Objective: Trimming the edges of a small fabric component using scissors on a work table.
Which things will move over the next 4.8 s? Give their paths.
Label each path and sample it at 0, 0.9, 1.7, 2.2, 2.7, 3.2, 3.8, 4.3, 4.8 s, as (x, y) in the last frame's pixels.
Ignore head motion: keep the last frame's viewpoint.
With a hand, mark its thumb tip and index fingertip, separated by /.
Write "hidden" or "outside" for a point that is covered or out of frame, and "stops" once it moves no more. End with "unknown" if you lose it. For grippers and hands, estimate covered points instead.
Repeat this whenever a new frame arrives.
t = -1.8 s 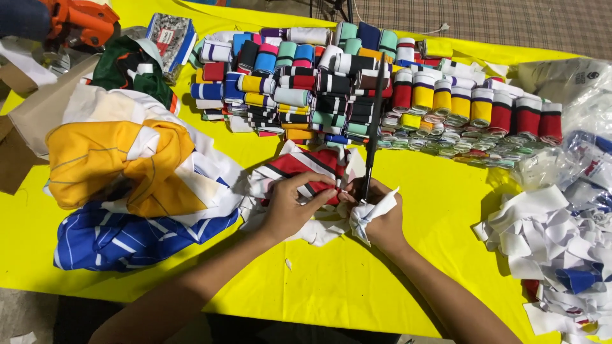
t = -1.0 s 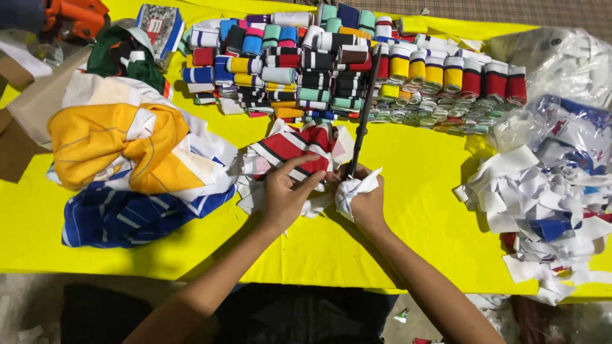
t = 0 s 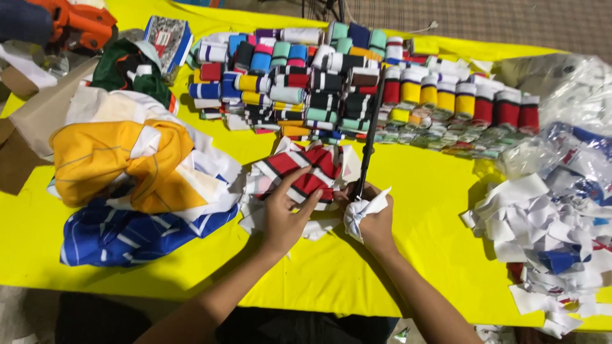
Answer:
large black scissors: (367, 153) (368, 154) (346, 181) (343, 206) (338, 214) (337, 201) (341, 194) stops
red, black and white striped fabric piece: (304, 169) (305, 170) (315, 150) (304, 137) (307, 141) (305, 141) (317, 147) (315, 147) (311, 146)
left hand: (321, 193)/(310, 164) (330, 197)/(322, 179) (322, 158)/(312, 135) (303, 143)/(292, 123) (305, 151)/(293, 126) (303, 153)/(294, 132) (319, 163)/(308, 132) (320, 153)/(307, 132) (322, 156)/(303, 129)
right hand: (337, 197)/(342, 193) (339, 201)/(345, 187) (348, 236)/(339, 230) (368, 256)/(346, 260) (367, 258)/(344, 270) (348, 245)/(338, 250) (339, 244)/(339, 245) (340, 243)/(340, 247) (340, 244)/(345, 250)

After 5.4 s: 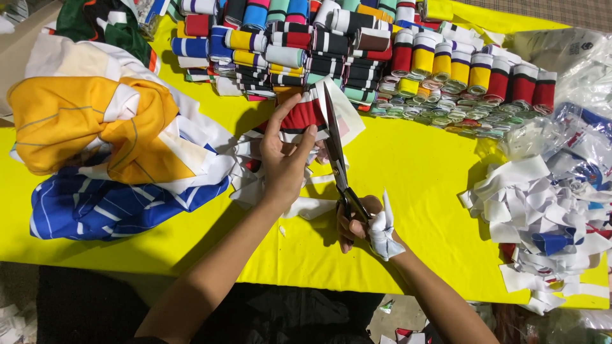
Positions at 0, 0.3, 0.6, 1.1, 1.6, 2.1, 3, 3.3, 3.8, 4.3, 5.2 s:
red, black and white striped fabric piece: (308, 115) (306, 114) (308, 116) (308, 116) (309, 116) (311, 116) (312, 117) (312, 118) (313, 119) (314, 119) (304, 101)
left hand: (321, 128)/(301, 96) (320, 128)/(299, 94) (322, 131)/(301, 96) (322, 134)/(300, 98) (328, 134)/(303, 97) (328, 138)/(305, 100) (329, 143)/(306, 104) (330, 142)/(307, 104) (330, 143)/(307, 104) (333, 146)/(311, 106) (306, 106)/(291, 75)
right hand: (339, 218)/(341, 223) (341, 223)/(339, 224) (340, 225)/(343, 233) (337, 223)/(345, 234) (338, 215)/(341, 232) (336, 221)/(339, 232) (336, 218)/(344, 232) (336, 216)/(344, 232) (337, 212)/(347, 232) (338, 212)/(345, 232) (356, 225)/(364, 233)

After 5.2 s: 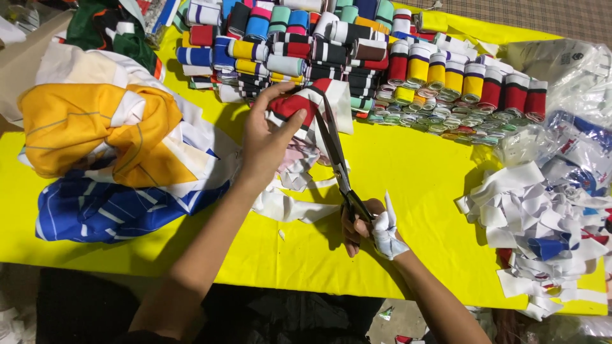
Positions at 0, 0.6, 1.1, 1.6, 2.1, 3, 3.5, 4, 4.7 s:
red, black and white striped fabric piece: (304, 108) (305, 117) (301, 122) (297, 111) (298, 113) (289, 102) (299, 118) (301, 116) (303, 121)
left hand: (306, 113)/(291, 84) (305, 140)/(307, 89) (300, 147)/(305, 86) (298, 118)/(265, 97) (293, 119)/(290, 100) (282, 114)/(268, 81) (294, 143)/(303, 94) (301, 139)/(306, 91) (307, 141)/(309, 96)
right hand: (355, 229)/(363, 237) (345, 230)/(358, 243) (342, 231)/(357, 245) (343, 221)/(355, 237) (339, 228)/(349, 239) (349, 235)/(362, 249) (349, 235)/(370, 246) (348, 237)/(356, 244) (342, 233)/(355, 243)

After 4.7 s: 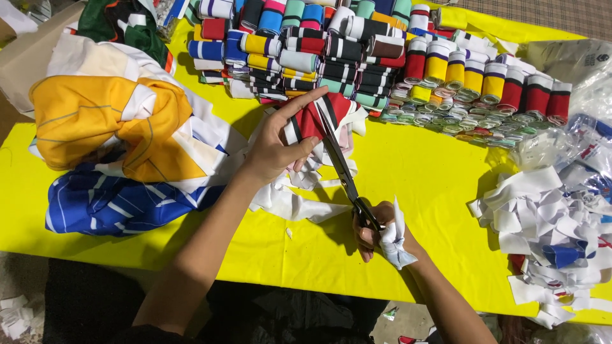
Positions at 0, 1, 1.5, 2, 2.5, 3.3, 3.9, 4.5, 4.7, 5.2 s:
left hand: (320, 138)/(323, 92) (323, 142)/(323, 81) (325, 148)/(322, 85) (324, 148)/(322, 82) (325, 145)/(324, 81) (326, 151)/(326, 84) (325, 149)/(325, 82) stops
right hand: (352, 233)/(365, 244) (348, 226)/(360, 241) (351, 225)/(362, 240) (350, 225)/(360, 241) (349, 226)/(360, 243) (348, 226)/(357, 236) (348, 228)/(353, 225) (342, 230)/(350, 229) (342, 229)/(352, 239) (342, 223)/(355, 239)

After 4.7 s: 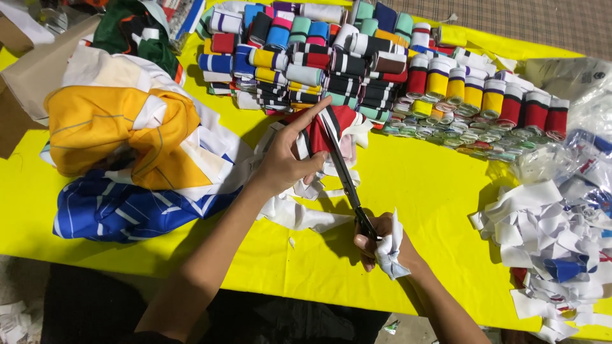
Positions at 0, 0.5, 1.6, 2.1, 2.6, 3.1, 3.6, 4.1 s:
large black scissors: (351, 191) (350, 189) (339, 180) stops
red, black and white striped fabric piece: (320, 130) (319, 128) (312, 117) (315, 123) stops
left hand: (327, 159)/(331, 96) (328, 156)/(330, 93) (320, 128)/(306, 88) (327, 142)/(315, 87) (327, 151)/(313, 86) (329, 154)/(317, 89) (328, 153)/(316, 86) (330, 147)/(319, 87)
right hand: (344, 238)/(354, 247) (344, 232)/(357, 247) (336, 211)/(349, 238) (345, 227)/(351, 237) (348, 234)/(359, 244) (350, 233)/(358, 244) (344, 228)/(358, 244) (354, 225)/(355, 239)

